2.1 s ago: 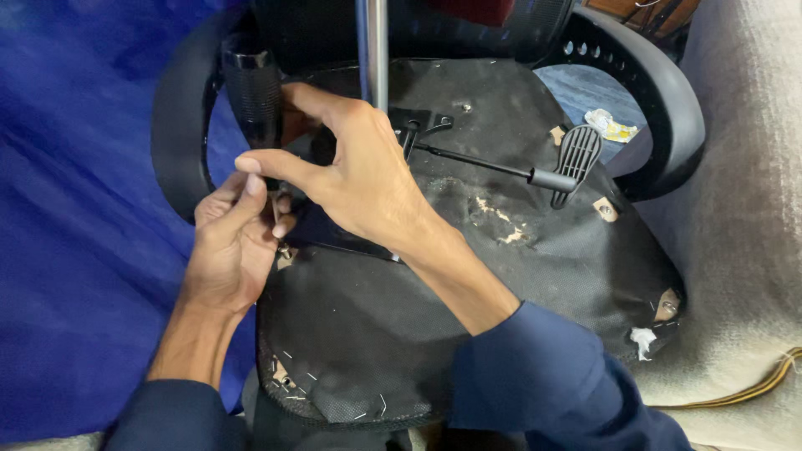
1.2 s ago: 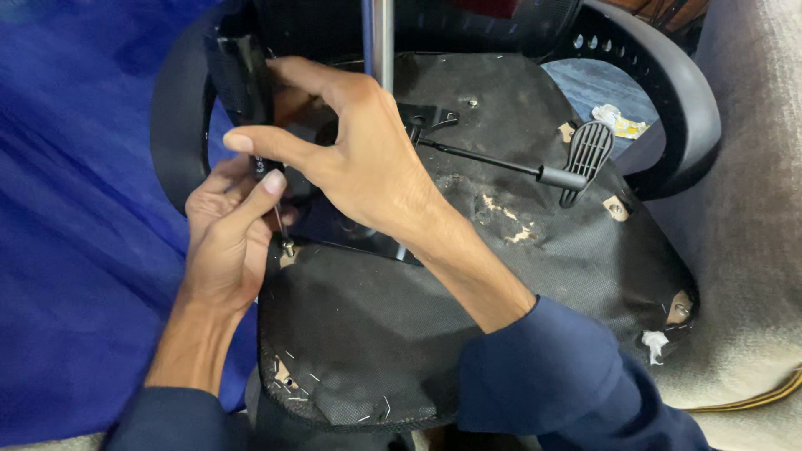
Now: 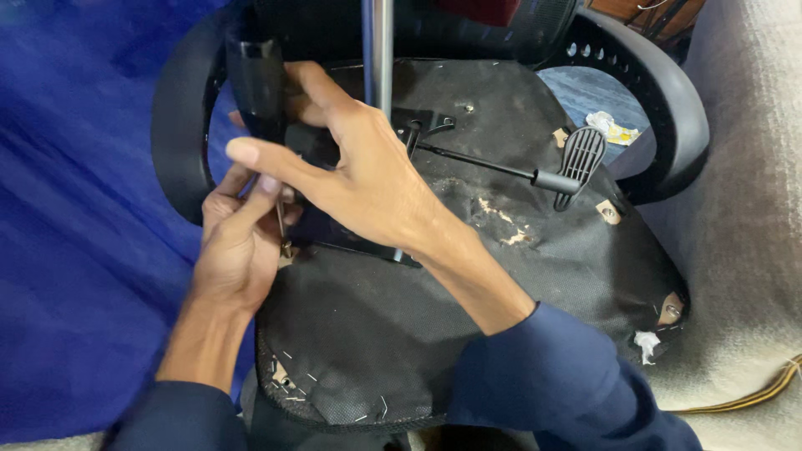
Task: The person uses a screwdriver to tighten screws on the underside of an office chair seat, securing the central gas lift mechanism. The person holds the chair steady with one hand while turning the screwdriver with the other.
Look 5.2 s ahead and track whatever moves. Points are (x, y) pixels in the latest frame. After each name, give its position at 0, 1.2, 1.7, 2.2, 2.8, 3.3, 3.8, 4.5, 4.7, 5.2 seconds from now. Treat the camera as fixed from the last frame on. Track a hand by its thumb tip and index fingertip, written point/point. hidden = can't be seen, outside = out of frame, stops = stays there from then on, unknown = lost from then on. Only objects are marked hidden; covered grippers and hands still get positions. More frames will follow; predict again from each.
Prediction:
black-handled screwdriver: (266, 125) (269, 113) (279, 119) (291, 124) (295, 126) (318, 94) (321, 88) (429, 108) (422, 133) (410, 172)
small metal screw: (287, 249) (291, 251) (292, 253) (294, 252) (298, 252) (286, 233) (275, 222) (285, 202) (281, 196) (290, 197)
black chair mechanism with gas lift and lever: (401, 127) (401, 127) (401, 127) (401, 127) (401, 127) (401, 127) (401, 127) (367, 170) stops
left hand: (274, 170)/(281, 151) (250, 163)/(293, 183) (258, 167)/(300, 181) (284, 180)/(303, 173) (288, 187)/(298, 163) (270, 220)/(280, 199) (294, 227)/(290, 221) (326, 208)/(310, 191) (317, 202)/(308, 197) (318, 201)/(313, 196)
right hand: (244, 152)/(268, 78) (263, 135)/(297, 91) (268, 135)/(309, 57) (267, 147)/(297, 72) (278, 154)/(305, 106) (303, 111)/(332, 43) (305, 102)/(334, 43) (421, 79)/(403, 106) (398, 119)/(396, 149) (331, 195)/(394, 130)

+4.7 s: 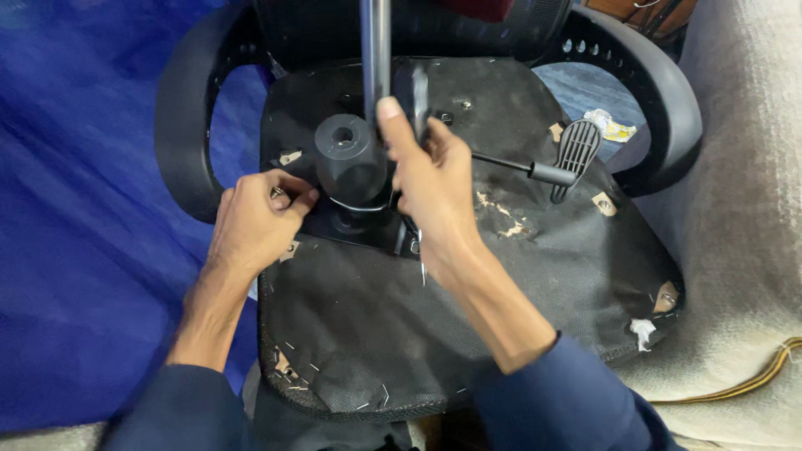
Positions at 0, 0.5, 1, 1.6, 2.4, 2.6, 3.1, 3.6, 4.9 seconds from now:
black-handled screwdriver: (414, 125) (403, 164) (435, 166) (504, 163) (531, 167) (542, 169) (558, 166) (547, 163) (485, 186)
small metal screw: (276, 192) (284, 192) (300, 201) (368, 197) (374, 194) (371, 198) (375, 206) (370, 196) (352, 190)
black chair mechanism with gas lift and lever: (361, 160) (364, 158) (390, 154) (436, 148) (444, 151) (444, 154) (447, 156) (445, 153) (434, 145)
left hand: (311, 196)/(303, 192) (312, 196)/(308, 191) (332, 204)/(334, 181) (391, 210)/(396, 184) (409, 205)/(406, 191) (406, 215)/(403, 197) (417, 223)/(409, 201) (420, 206)/(408, 181) (407, 191)/(404, 160)
right hand: (389, 111)/(389, 142) (325, 188)/(387, 123) (373, 179)/(421, 109) (463, 147)/(484, 126) (501, 131)/(506, 149) (524, 125)/(524, 173) (542, 121)/(532, 171) (537, 122)/(525, 173) (446, 173)/(478, 155)

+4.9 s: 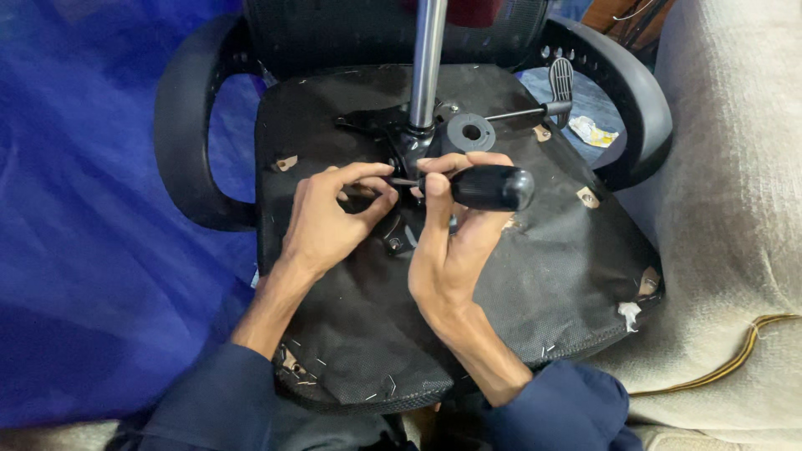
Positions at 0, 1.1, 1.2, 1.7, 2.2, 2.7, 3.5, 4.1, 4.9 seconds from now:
black-handled screwdriver: (469, 187) (446, 189) (448, 186) (444, 198) (440, 212) (435, 195) (426, 217) (427, 188) (434, 178)
left hand: (396, 195)/(392, 166) (404, 196)/(404, 169) (403, 198)/(405, 165) (408, 199)/(406, 181) (406, 211)/(406, 189) (420, 213)/(414, 173) (410, 213)/(406, 187) (412, 209)/(402, 180) (414, 201)/(412, 167)
right hand: (433, 175)/(462, 158) (415, 193)/(449, 162) (417, 188)/(447, 163) (416, 201)/(451, 166) (404, 210)/(445, 184) (414, 210)/(446, 162) (396, 219)/(421, 181) (401, 201)/(426, 174) (420, 201)/(441, 159)

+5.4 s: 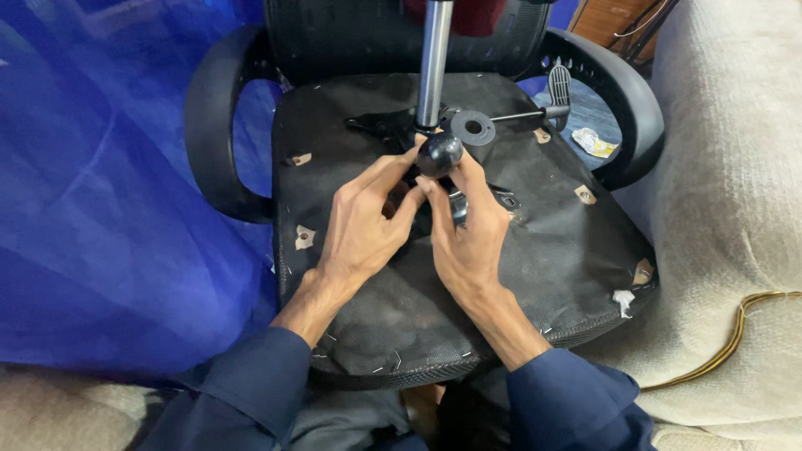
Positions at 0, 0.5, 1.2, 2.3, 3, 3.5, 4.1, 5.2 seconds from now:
black-handled screwdriver: (436, 159) (428, 163) (428, 164) (428, 175) (425, 185) (429, 174) (430, 161) (420, 162)
left hand: (423, 188)/(420, 145) (418, 187)/(413, 155) (412, 188)/(407, 157) (411, 189)/(407, 162) (416, 191)/(409, 161) (416, 189)/(404, 164) (417, 182)/(405, 150) (416, 189)/(410, 155)
right hand: (424, 175)/(446, 132) (418, 176)/(438, 138) (406, 190)/(427, 145) (399, 195)/(427, 142) (405, 189)/(423, 152) (411, 184)/(427, 143) (416, 175)/(435, 142) (409, 177)/(429, 141)

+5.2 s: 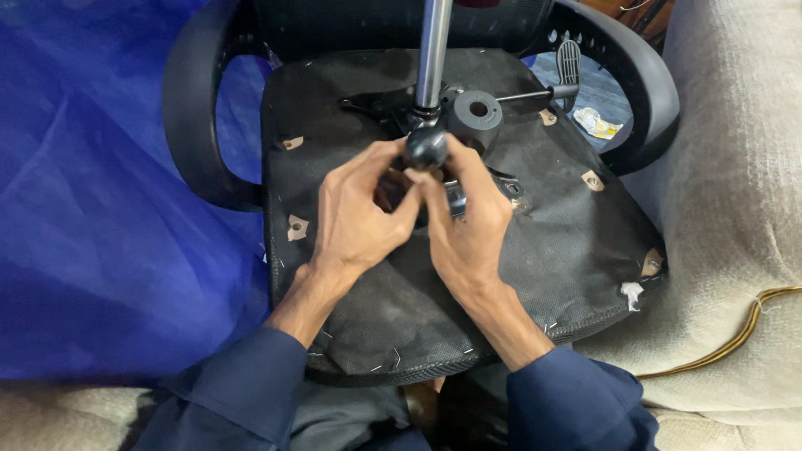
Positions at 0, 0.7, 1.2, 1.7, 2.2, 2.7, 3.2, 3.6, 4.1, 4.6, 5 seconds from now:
black-handled screwdriver: (425, 152) (442, 144) (428, 154) (431, 153) (439, 148) (444, 150) (442, 145) (440, 153) (434, 174) (433, 182) (427, 171)
left hand: (421, 181)/(414, 143) (419, 174)/(413, 137) (423, 175)/(414, 148) (419, 177)/(416, 134) (426, 170)/(417, 132) (425, 180)/(423, 140) (423, 176)/(415, 139) (420, 173)/(413, 136) (418, 182)/(419, 138) (414, 188)/(411, 157) (404, 192)/(417, 154)
right hand: (413, 168)/(436, 128) (417, 175)/(437, 135) (417, 171)/(433, 141) (416, 168)/(434, 132) (421, 166)/(441, 136) (425, 164)/(442, 143) (420, 157)/(439, 124) (418, 162)/(433, 123) (409, 184)/(433, 135) (394, 187)/(430, 131) (396, 193)/(430, 141)

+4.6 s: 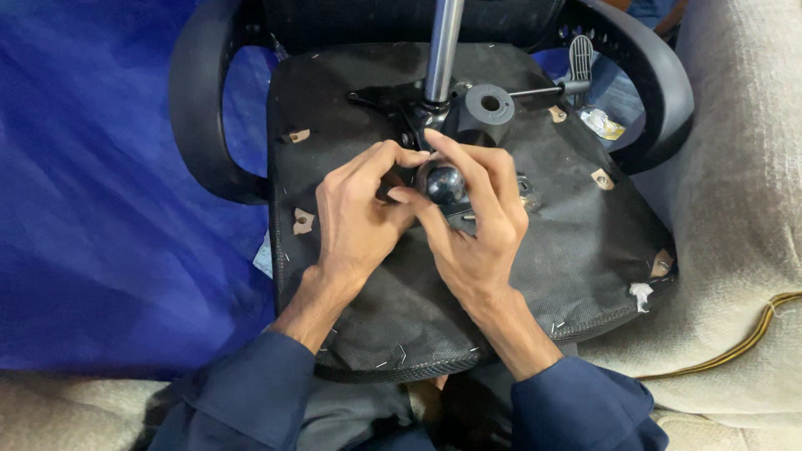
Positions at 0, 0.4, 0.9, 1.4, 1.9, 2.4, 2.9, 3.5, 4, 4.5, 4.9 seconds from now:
black-handled screwdriver: (440, 183) (434, 172) (441, 171) (432, 167) (427, 163) (431, 161) (433, 167) (427, 175) (440, 197) (440, 182) (457, 225)
left hand: (420, 188)/(418, 156) (409, 192)/(424, 154) (426, 174)/(423, 142) (417, 184)/(416, 150) (422, 176)/(416, 145) (423, 174)/(411, 140) (420, 181)/(417, 147) (419, 181)/(415, 151) (427, 196)/(415, 165) (406, 164)/(422, 204) (424, 170)/(437, 189)
right hand: (399, 187)/(438, 130) (402, 193)/(438, 141) (411, 190)/(453, 129) (408, 197)/(446, 134) (417, 190)/(445, 134) (412, 189)/(444, 132) (417, 190)/(436, 134) (408, 192)/(436, 144) (409, 201)/(432, 148) (415, 185)/(442, 137) (418, 223)/(439, 164)

